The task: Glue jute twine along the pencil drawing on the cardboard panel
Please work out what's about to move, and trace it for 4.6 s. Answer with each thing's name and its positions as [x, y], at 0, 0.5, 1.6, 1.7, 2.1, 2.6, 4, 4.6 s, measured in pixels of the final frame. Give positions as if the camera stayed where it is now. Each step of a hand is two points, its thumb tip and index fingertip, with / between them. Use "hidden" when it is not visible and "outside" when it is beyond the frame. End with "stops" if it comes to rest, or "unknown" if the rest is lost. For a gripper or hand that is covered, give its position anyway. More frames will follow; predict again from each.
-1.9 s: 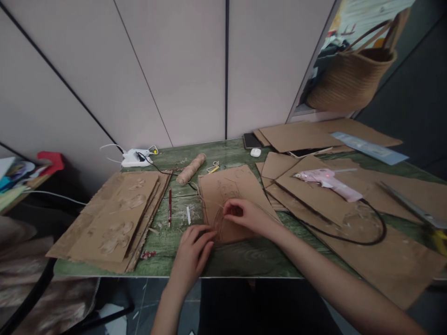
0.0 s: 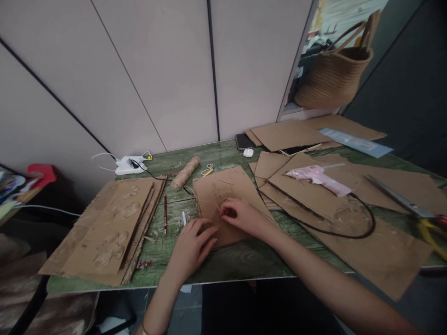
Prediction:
strand of jute twine: [218, 220] [216, 218] [218, 211] [219, 211] [217, 208] [220, 204] stops
left hand: [213, 238]/[219, 229] [216, 234]/[222, 228] [209, 224]/[216, 220] [215, 226]/[221, 221] [219, 226]/[225, 220] [212, 211]/[216, 213] [210, 201]/[209, 203] [209, 197]/[203, 210]
right hand: [224, 216]/[223, 217] [219, 216]/[219, 214] [225, 209]/[225, 209] [224, 209]/[225, 209] [221, 207]/[220, 207] [227, 206]/[224, 206] stops

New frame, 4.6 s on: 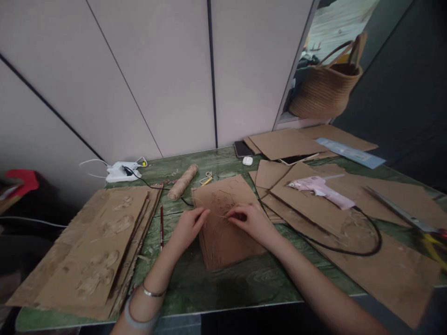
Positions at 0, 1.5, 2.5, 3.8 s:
strand of jute twine: [219, 216] [230, 215] [228, 211] [236, 210]
left hand: [210, 211]/[203, 225] [223, 230]/[230, 226] [224, 228]/[230, 222] [229, 227]/[236, 219]
right hand: [228, 218]/[226, 219] [235, 216]/[235, 217] [232, 212]/[230, 213] [244, 218]/[242, 223]

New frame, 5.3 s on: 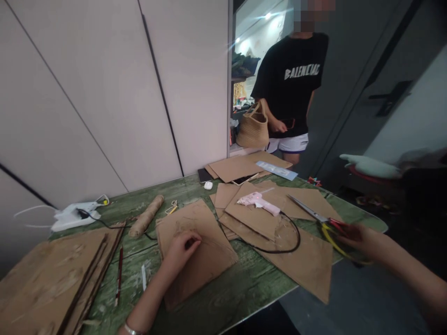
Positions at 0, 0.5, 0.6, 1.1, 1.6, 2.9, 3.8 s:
pink hot glue gun: [259, 201] [259, 201] [258, 201] [244, 215] [221, 239] [215, 238] [221, 242]
right hand: [336, 231]/[345, 236] [272, 210]/[271, 208] [264, 206]/[265, 206] [247, 228]/[250, 226] [223, 244]/[228, 248] [217, 248]/[223, 253] [221, 247]/[236, 257]

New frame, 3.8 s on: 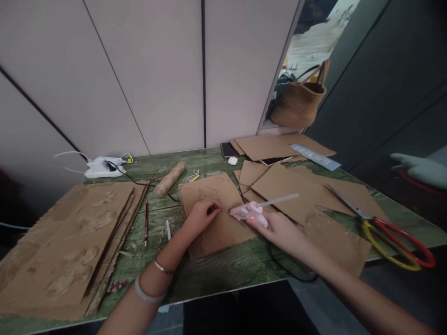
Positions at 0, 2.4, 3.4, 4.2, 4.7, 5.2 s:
pink hot glue gun: [251, 214] hidden [309, 191] stops
left hand: [217, 210]/[221, 211] [213, 195]/[216, 194] [210, 196]/[214, 190] [218, 212]/[225, 212] [222, 216]/[227, 214] [221, 213]/[221, 214]

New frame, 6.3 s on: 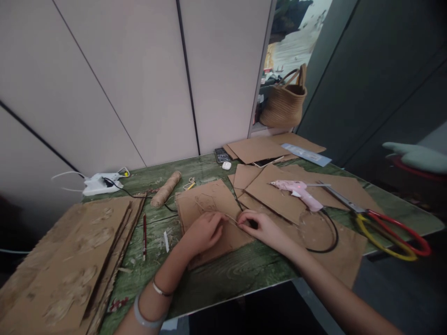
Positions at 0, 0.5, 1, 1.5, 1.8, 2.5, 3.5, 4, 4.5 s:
strand of jute twine: [229, 219] [232, 220] [236, 223] [235, 224] [240, 226] [229, 216] [231, 224] [239, 230] [230, 223]
left hand: [220, 227]/[228, 222] [224, 230]/[232, 224] [225, 230]/[237, 223] [234, 239]/[240, 230] [233, 236]/[240, 226] [220, 222]/[223, 221] [217, 218]/[219, 212] [234, 240]/[241, 230] [218, 217]/[221, 210]
right hand: [238, 224]/[239, 228] [237, 225]/[236, 225] [241, 227]/[242, 231] [238, 227]/[241, 230] [246, 231]/[247, 233] [238, 223]/[237, 223] [243, 231]/[245, 237] stops

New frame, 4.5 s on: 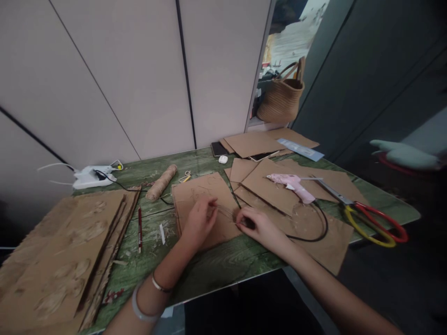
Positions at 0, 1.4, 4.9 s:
large scissors with red and yellow handles: [346, 202] [346, 202] [325, 214]
strand of jute twine: [226, 215] [237, 224] [234, 222]
left hand: [215, 209]/[218, 202] [239, 249]/[239, 223] [237, 236]/[237, 239]
right hand: [238, 223]/[239, 226] [244, 231]/[242, 233] [334, 223]/[332, 212]

